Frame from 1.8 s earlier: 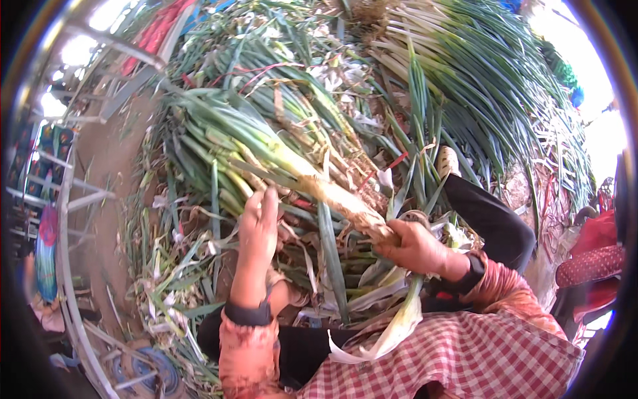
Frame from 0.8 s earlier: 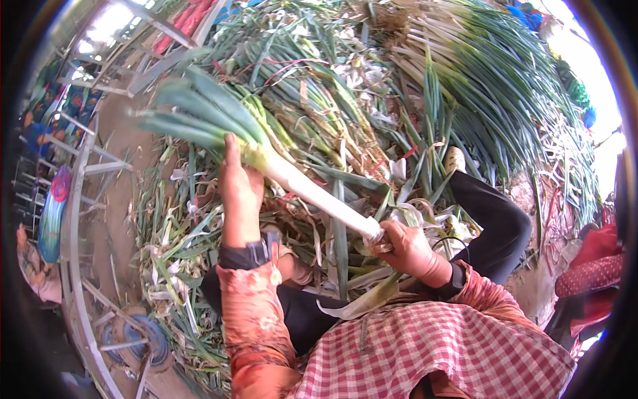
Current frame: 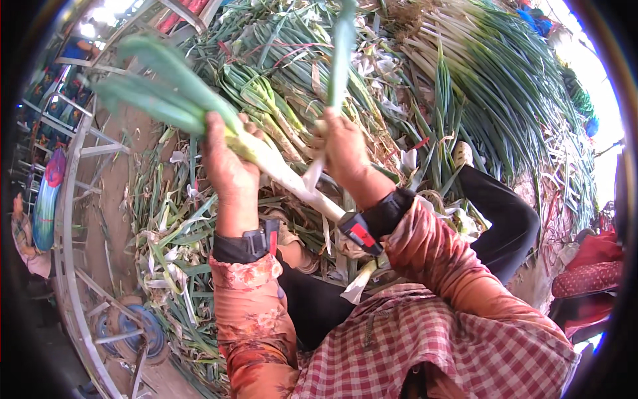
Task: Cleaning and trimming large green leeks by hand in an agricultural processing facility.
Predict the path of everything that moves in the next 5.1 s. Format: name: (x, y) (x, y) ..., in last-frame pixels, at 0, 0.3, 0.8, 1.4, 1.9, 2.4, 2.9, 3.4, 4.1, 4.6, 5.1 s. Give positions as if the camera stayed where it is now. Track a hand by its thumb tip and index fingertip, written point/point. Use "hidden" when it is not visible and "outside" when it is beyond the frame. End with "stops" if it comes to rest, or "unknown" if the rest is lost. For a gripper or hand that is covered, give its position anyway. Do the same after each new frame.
thick green leek: (261, 157) (215, 173) (233, 156) (234, 153) (234, 163) (233, 163) (235, 157) (245, 166) (210, 179) (221, 164) (216, 168)
long leek leaf with pale sheath: (339, 75) (413, 111) (410, 176) stops
left hand: (209, 120)/(227, 114) (137, 161)/(167, 143) (178, 126)/(192, 122) (182, 122)/(194, 120) (169, 127)/(185, 127) (152, 133)/(186, 122) (167, 116)/(201, 110) (173, 124)/(200, 115) (133, 160)/(152, 155) (160, 135)/(173, 142) (152, 140)/(167, 147)
right hand: (328, 110)/(320, 121) (414, 148)/(408, 160) (299, 199)/(300, 172) (296, 192)/(300, 181) (327, 249)/(326, 244) (358, 220)/(358, 208) (314, 207)/(319, 213) (344, 214)/(334, 221) (444, 244)/(442, 238) (332, 237)/(344, 219) (337, 229)/(336, 241)

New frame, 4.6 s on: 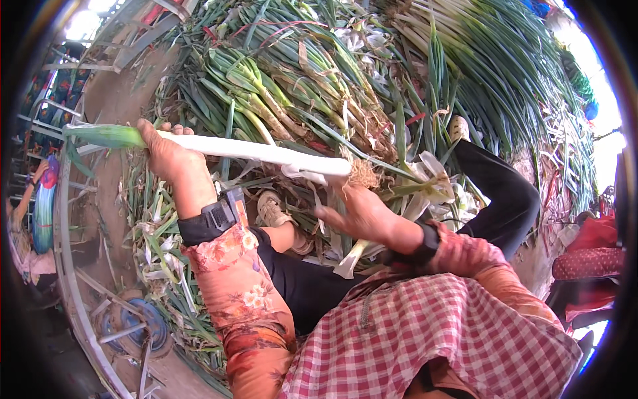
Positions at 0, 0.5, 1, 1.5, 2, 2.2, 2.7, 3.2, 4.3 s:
thick green leek: (204, 146) (199, 151) (191, 150) (234, 124) (241, 111) (236, 111) (237, 118) (210, 75) (262, 68)
narrow blue-green leek leaf: hidden hidden hidden hidden hidden hidden (181, 48) (311, 95) (375, 119)
left hand: (141, 123)/(155, 128) (134, 128)/(150, 134) (133, 127)/(149, 131) (220, 91)/(213, 93) (209, 88)/(229, 89) (206, 96)/(230, 98) (214, 93)/(224, 96) (313, 146)/(311, 143) (264, 119)/(267, 111)
right hand: (322, 214)/(335, 196) (326, 206)/(326, 219) (408, 187)/(412, 167) (342, 221)/(336, 210) (353, 218)/(359, 206) (340, 230)/(349, 215) (339, 229)/(345, 217) (335, 214)/(332, 199) (337, 180)/(339, 175)

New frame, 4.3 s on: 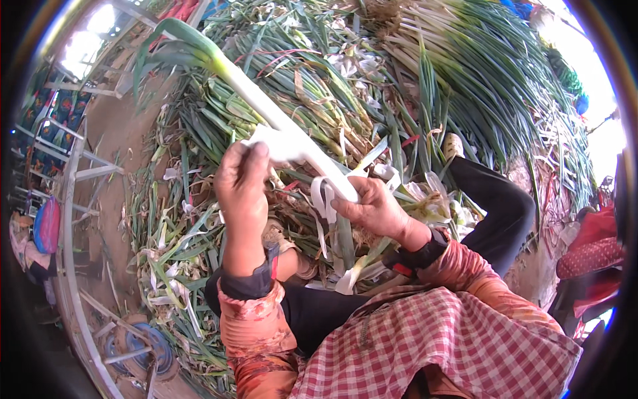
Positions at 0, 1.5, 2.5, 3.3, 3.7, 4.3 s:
thick green leek: (261, 103) (177, 124) (191, 123) (191, 139) (206, 106) (311, 75)
left hand: (267, 154)/(269, 146) (203, 118)/(207, 116) (238, 129)/(231, 124) (209, 124)/(227, 154) (251, 133)/(259, 164) (347, 167)/(345, 177)
right hand: (337, 207)/(339, 203) (372, 265)/(355, 249) (317, 194)/(317, 186) (307, 204)/(313, 209) (352, 238)/(357, 232) (333, 228)/(336, 206)

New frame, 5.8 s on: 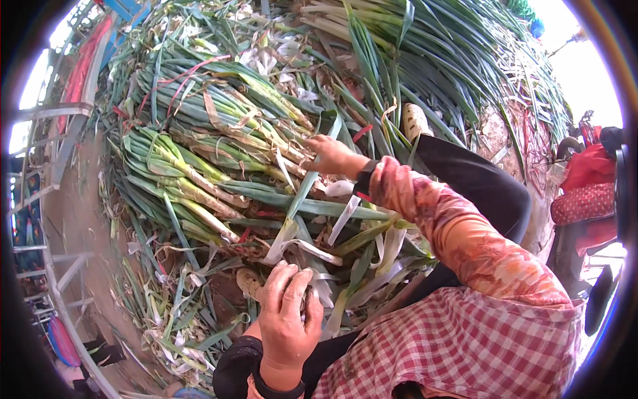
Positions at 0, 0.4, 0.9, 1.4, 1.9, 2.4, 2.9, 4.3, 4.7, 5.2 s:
curved leek with fanned leaves: hidden hidden hidden (266, 140) (280, 138) (258, 195) (264, 183) (251, 202) (251, 202) (274, 210)
left hand: (309, 298)/(305, 279) (320, 306)/(316, 286) (329, 319)/(323, 302) (329, 322)/(323, 304) (313, 259)/(297, 244) (244, 202)/(255, 195) (361, 261)/(361, 258) (305, 234)/(308, 233) (298, 238)/(303, 235) (309, 239)/(324, 225)
right hand: (306, 171)/(308, 142) (401, 272)/(389, 252) (413, 244)/(413, 234) (338, 195)/(342, 193) (381, 214)/(387, 201) (375, 300)/(371, 270) (335, 246)/(335, 233) (269, 186)/(275, 187) (148, 167)/(162, 152) (362, 289)/(357, 283)

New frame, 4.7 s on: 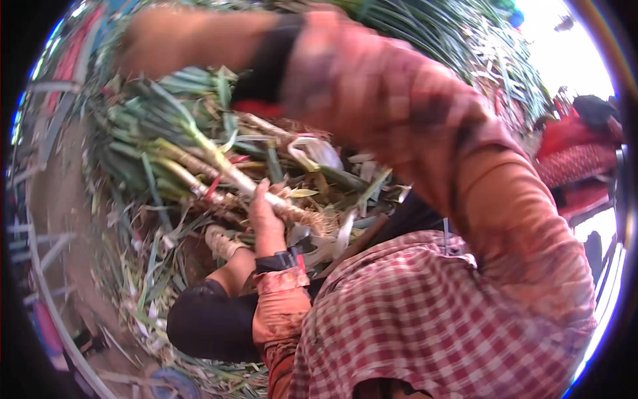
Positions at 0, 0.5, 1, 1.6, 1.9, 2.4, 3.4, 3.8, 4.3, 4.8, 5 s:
curved leek with fanned leaves: (221, 163) (238, 156) (224, 172) (247, 151) (235, 166) (238, 155) (146, 164) (150, 162) (131, 196) (126, 216) (131, 221)
left hand: (260, 186)/(266, 184) (267, 176)/(283, 169) (178, 162)/(191, 150) (298, 209)/(293, 209) (216, 162)/(222, 159) (262, 158)/(262, 154) (109, 165)/(119, 156) (113, 167)/(116, 157) (54, 212)/(72, 215) (57, 235)/(70, 242) (58, 249)/(71, 257)
right hand: (135, 92)/(146, 87) (317, 223)/(313, 220) (367, 255)/(354, 252) (351, 224)/(335, 221) (364, 239)/(347, 232) (351, 216)/(344, 211) (252, 192)/(248, 152) (170, 149)/(189, 164) (297, 157)/(305, 152) (246, 213)/(244, 189) (285, 196)/(290, 183)

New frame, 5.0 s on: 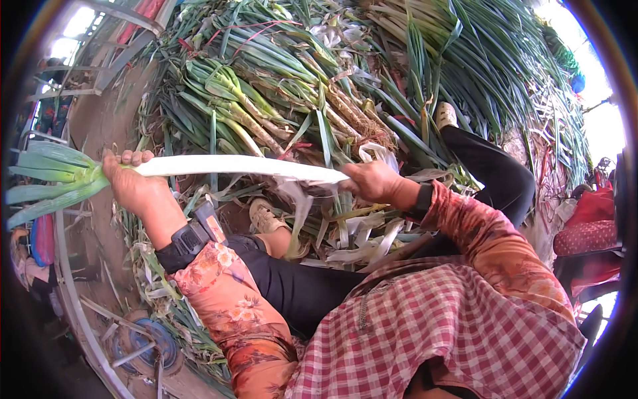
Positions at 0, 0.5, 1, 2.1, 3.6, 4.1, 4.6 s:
curved leek with fanned leaves: (184, 165) (174, 163) (170, 164) (175, 178) (163, 176) (181, 139) (300, 97)
left hand: (103, 156)/(114, 169) (94, 183)/(106, 188) (93, 184)/(106, 190) (87, 181)/(101, 191) (97, 175)/(108, 192) (157, 99)/(168, 111) (307, 106)/(293, 98)
right hand: (349, 189)/(355, 179) (297, 180)/(302, 151) (387, 187)/(392, 186) (398, 173)/(404, 170) (372, 147)/(373, 132) (342, 213)/(343, 200) (353, 118)/(316, 75)

